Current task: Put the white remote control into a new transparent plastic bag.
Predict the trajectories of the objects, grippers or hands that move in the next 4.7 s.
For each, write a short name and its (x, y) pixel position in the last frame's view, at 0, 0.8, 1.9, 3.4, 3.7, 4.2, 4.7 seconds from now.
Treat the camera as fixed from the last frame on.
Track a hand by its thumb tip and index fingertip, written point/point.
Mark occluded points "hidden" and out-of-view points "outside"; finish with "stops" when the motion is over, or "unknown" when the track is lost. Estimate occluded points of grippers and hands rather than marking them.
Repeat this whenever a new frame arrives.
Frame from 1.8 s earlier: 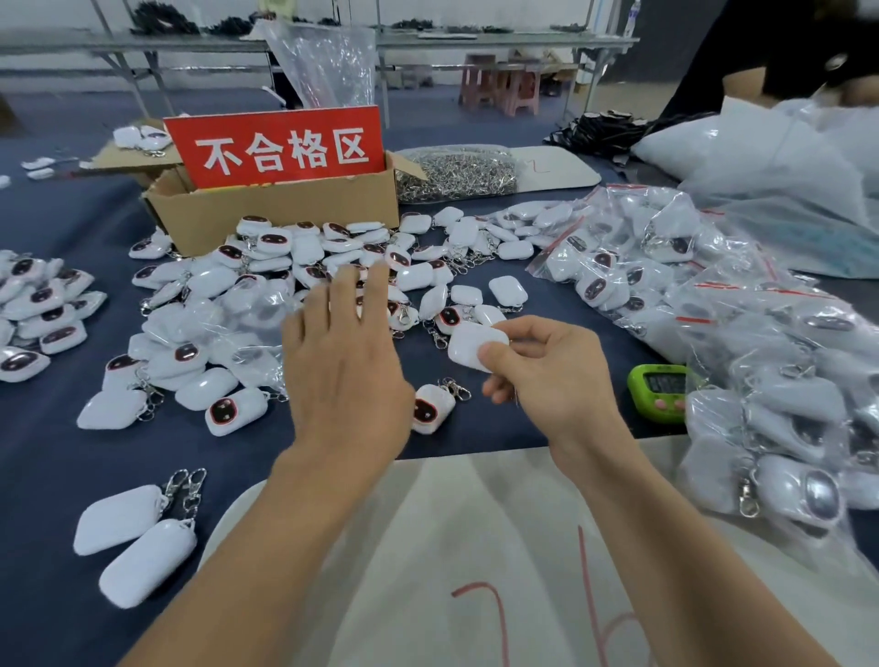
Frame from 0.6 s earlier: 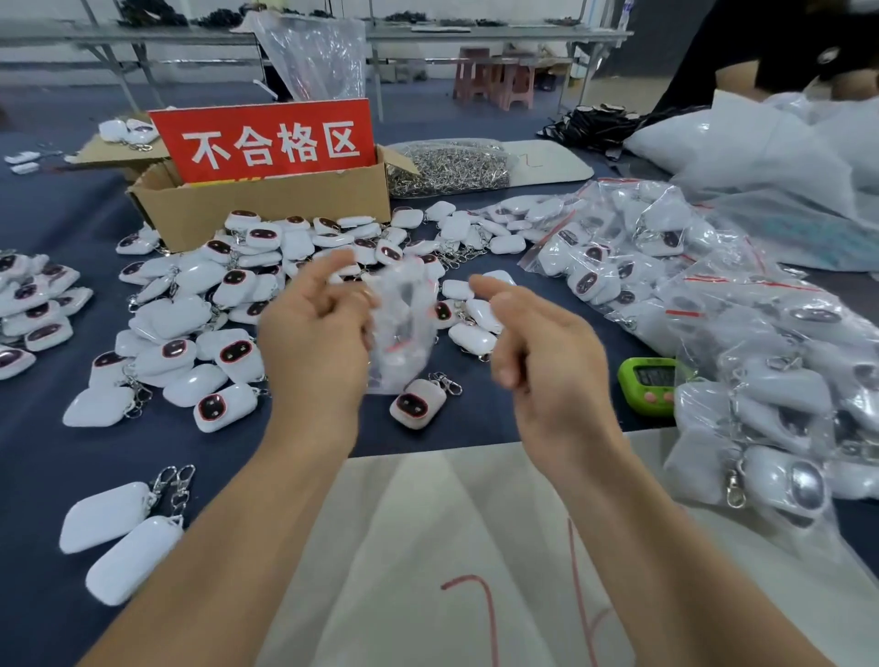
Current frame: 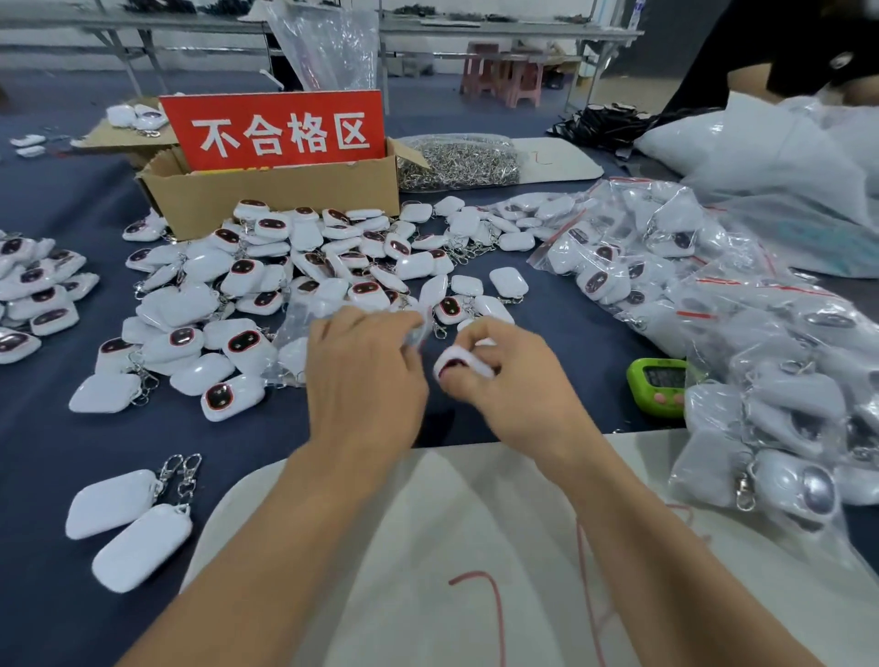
clear zip plastic bag: (313, 337) (326, 344) (326, 344) (326, 344) (326, 344) (351, 338) (385, 338)
white keychain remote control: (463, 366) (469, 349) (461, 353) (473, 337) (472, 337) (488, 330) (454, 324)
left hand: (408, 344)/(423, 324) (455, 349)/(482, 321) (469, 373)/(483, 340) (455, 332)/(461, 308) (477, 336)/(471, 311) (438, 348)/(418, 292) (429, 331)/(461, 292)
right hand: (448, 372)/(457, 365) (470, 354)/(448, 344) (465, 356)/(443, 349) (487, 329)/(472, 315) (494, 321)/(472, 356) (500, 321)/(494, 345) (448, 337)/(436, 359)

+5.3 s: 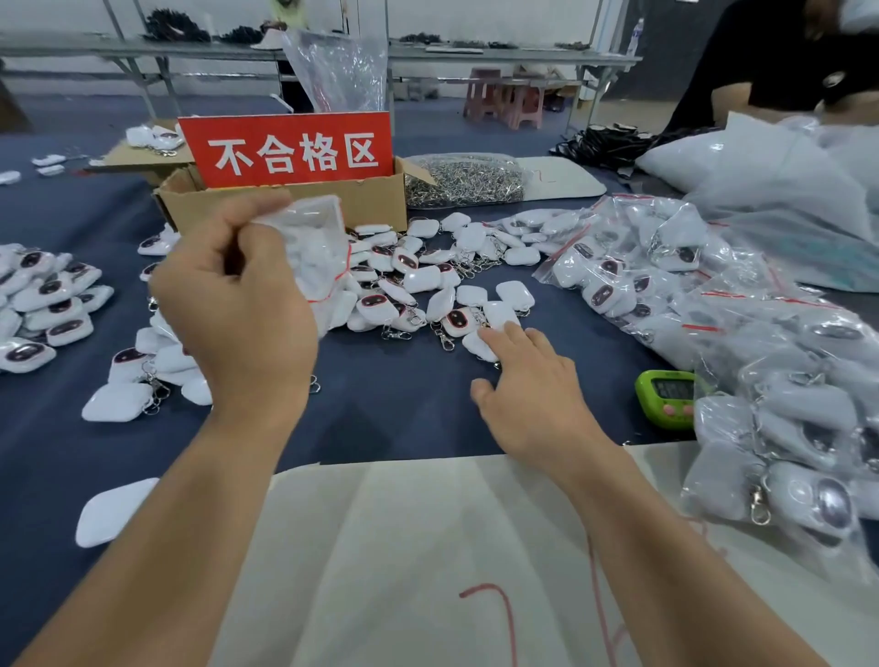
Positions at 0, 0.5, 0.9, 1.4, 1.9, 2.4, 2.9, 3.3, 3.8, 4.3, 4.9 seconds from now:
clear zip plastic bag: (310, 264) (294, 380) stops
white keychain remote control: (482, 345) (473, 349) (464, 362) (466, 370) (457, 374) (462, 367) (469, 350) (476, 351) (472, 363) (473, 350) (469, 342)
left hand: (247, 240)/(279, 191) (451, 347)/(461, 328) (436, 343)/(461, 332) (452, 351)/(473, 335) (454, 351)/(465, 354) (464, 349)/(468, 347) (468, 345)/(473, 334) (459, 361)/(469, 336) (453, 368)/(474, 330) (458, 342)/(460, 369) (473, 334)/(469, 365)
right hand: (480, 376)/(481, 327) (493, 343)/(470, 350) (474, 369)/(456, 363) (473, 368)/(461, 375) (464, 368)/(446, 372) (453, 384)/(449, 367) (473, 364)/(472, 348) (490, 355)/(479, 332) (477, 363)/(467, 349) (483, 350)/(473, 342) (488, 329)/(472, 352)

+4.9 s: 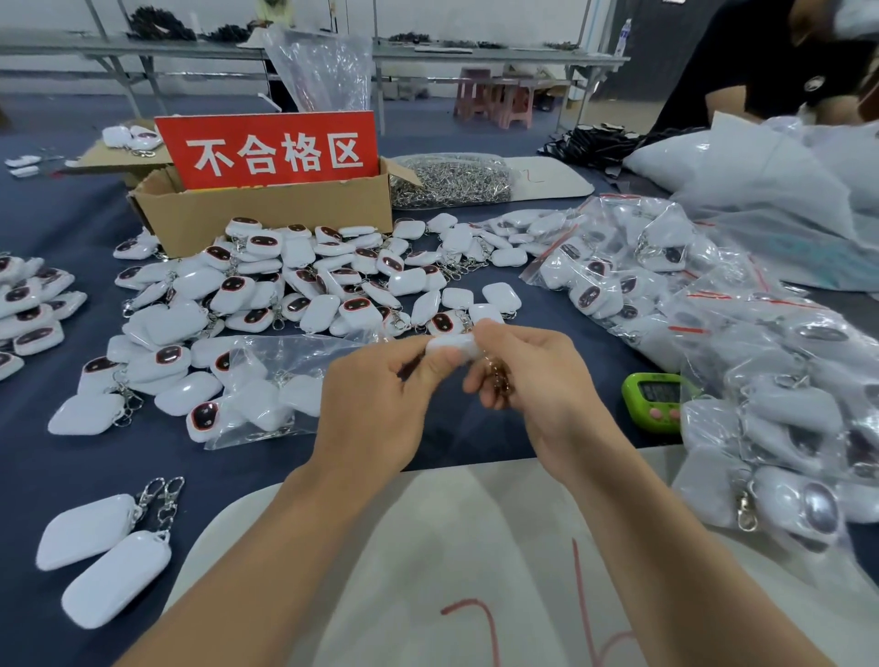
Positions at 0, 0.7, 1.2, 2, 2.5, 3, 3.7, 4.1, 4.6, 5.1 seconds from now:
clear zip plastic bag: (275, 389) (321, 374) (363, 364) (336, 383) (339, 382) (332, 386) stops
white keychain remote control: (453, 348) (449, 344) (415, 350) hidden hidden hidden hidden hidden hidden hidden
white keychain remote control: (486, 315) (486, 315) (486, 315) (494, 346) (495, 351) (459, 351) (450, 363) (451, 361) (460, 342) (466, 345)
left hand: (456, 340)/(453, 371) (422, 346)/(427, 280) (395, 329)/(405, 275) (460, 386)/(458, 326) (439, 382)/(467, 375) (435, 336)/(455, 322) (438, 350)/(458, 332) (439, 347)/(452, 328) (445, 350)/(454, 327) (449, 348)/(454, 328)
right hand: (472, 333)/(457, 357) (462, 346)/(471, 380) (486, 343)/(462, 322) (473, 367)/(481, 340) (503, 365)/(496, 362) (470, 354)/(457, 343) (456, 364)/(429, 356) (447, 381)/(429, 358) (469, 358)/(466, 339) (472, 351)/(468, 331)

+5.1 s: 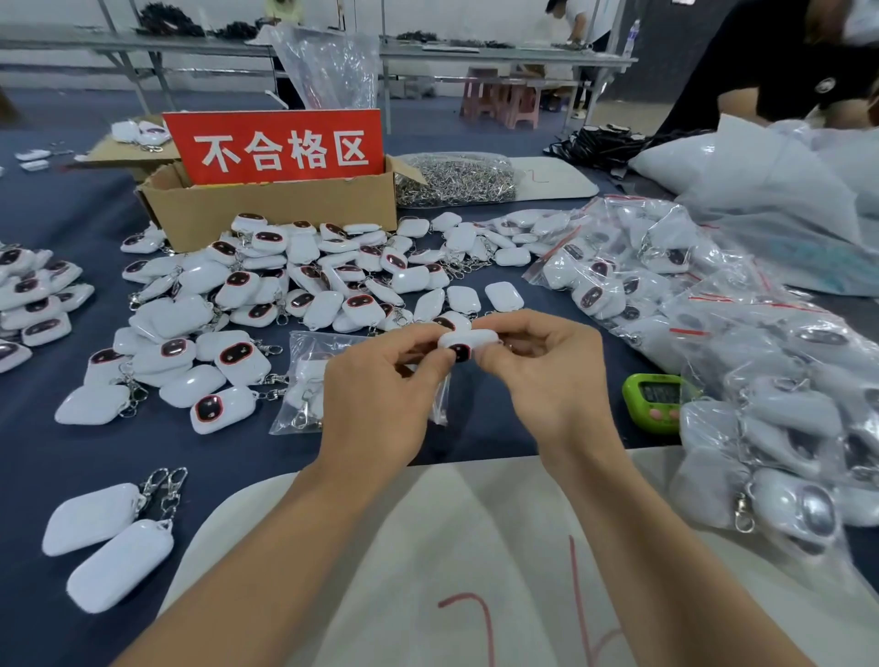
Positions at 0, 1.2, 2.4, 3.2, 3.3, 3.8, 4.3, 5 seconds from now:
clear zip plastic bag: (335, 381) (345, 376) (389, 386) (400, 391) (386, 391) (376, 389) stops
white keychain remote control: (467, 342) (475, 351) (422, 387) (427, 385) hidden hidden hidden hidden
white keychain remote control: (448, 324) (448, 324) (448, 324) (466, 333) (476, 338) (508, 366) (500, 348) (471, 345)
left hand: (451, 346)/(455, 325) (435, 371)/(425, 384) (295, 302)/(326, 301) (394, 333)/(406, 327) (443, 379)/(441, 333) (423, 375)/(436, 329) (424, 360)/(437, 322) (447, 340)/(464, 314)
right hand: (474, 349)/(469, 329) (484, 337)/(485, 345) (490, 362)/(499, 386) (469, 335)/(458, 322) (471, 340)/(470, 328) (516, 383)/(490, 349) (478, 358)/(478, 357) (468, 345)/(439, 348)

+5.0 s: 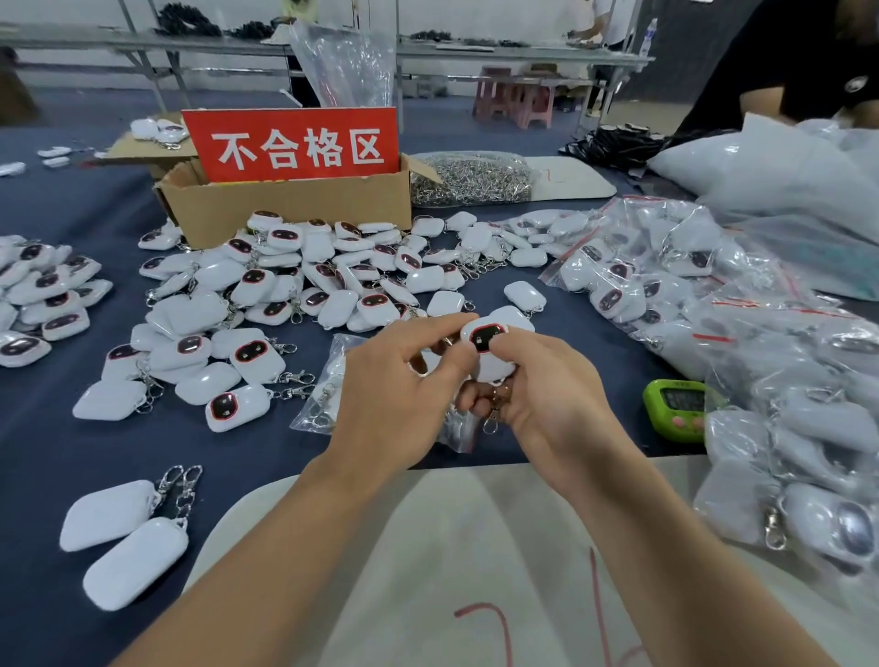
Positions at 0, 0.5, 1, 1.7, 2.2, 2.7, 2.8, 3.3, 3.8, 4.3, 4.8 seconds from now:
clear zip plastic bag: (387, 392) (387, 392) (387, 392) (387, 392) (387, 392) (387, 392) (387, 392) (387, 392) (403, 390) (380, 383) (379, 374)
white keychain remote control: (490, 348) (474, 347) (477, 345) (485, 342) (477, 348) (477, 345) (470, 339) (521, 336) (513, 345) (505, 374) (474, 389)
left hand: (465, 342)/(482, 315) (467, 330)/(485, 325) (471, 327)/(484, 323) (474, 350)/(485, 331) (475, 371)/(484, 300) (487, 348)/(492, 328) (474, 334)/(480, 323) (299, 332)/(323, 288) (349, 350)/(364, 333) (479, 370)/(452, 384) (445, 342)/(440, 379)
right hand: (485, 347)/(455, 349) (471, 357)/(438, 350) (470, 369)/(447, 363) (487, 347)/(491, 331) (491, 342)/(484, 346) (496, 324)/(482, 356) (492, 318)/(479, 355) (531, 321)/(529, 342) (528, 334)/(532, 364) (518, 365)/(537, 383) (463, 369)/(471, 403)

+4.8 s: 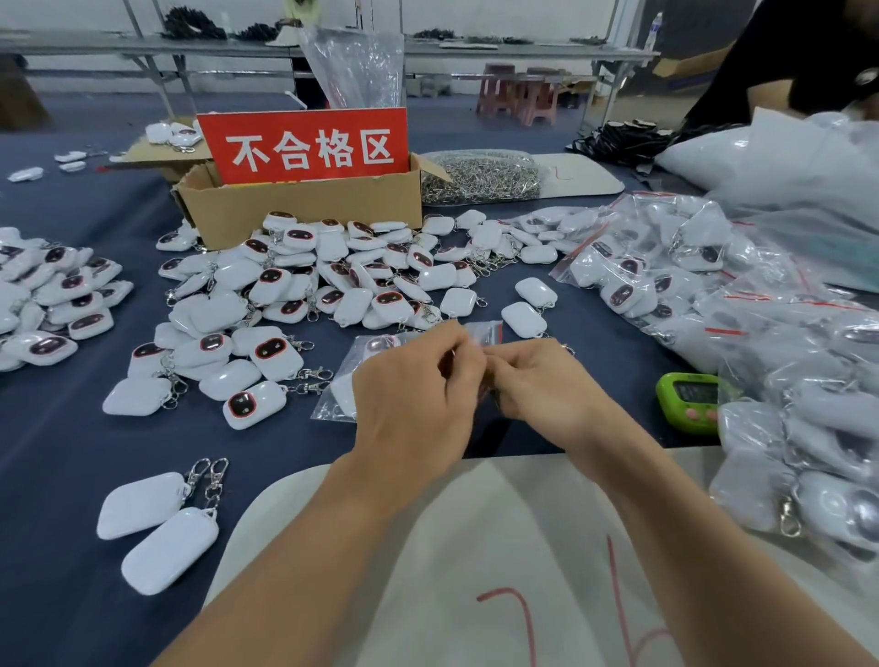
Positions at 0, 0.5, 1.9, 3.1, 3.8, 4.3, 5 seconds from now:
clear zip plastic bag: (401, 369) (430, 391) (434, 394) (421, 399) stops
white keychain remote control: (492, 382) (458, 399) hidden hidden hidden hidden hidden
white keychain remote control: (523, 320) (523, 320) (536, 335) (518, 338) (495, 356) (491, 354) (497, 346)
left hand: (463, 337)/(458, 374) (339, 315)/(355, 344) (309, 295)/(345, 294) (470, 341)/(481, 313) (485, 338)/(507, 323) (490, 334)/(504, 328) (495, 331)/(507, 323)
right hand: (479, 364)/(488, 397) (537, 342)/(517, 301) (526, 352)/(530, 329) (514, 345)/(497, 336) (493, 355)/(476, 359) (483, 375)/(466, 353) (489, 357)/(483, 337)

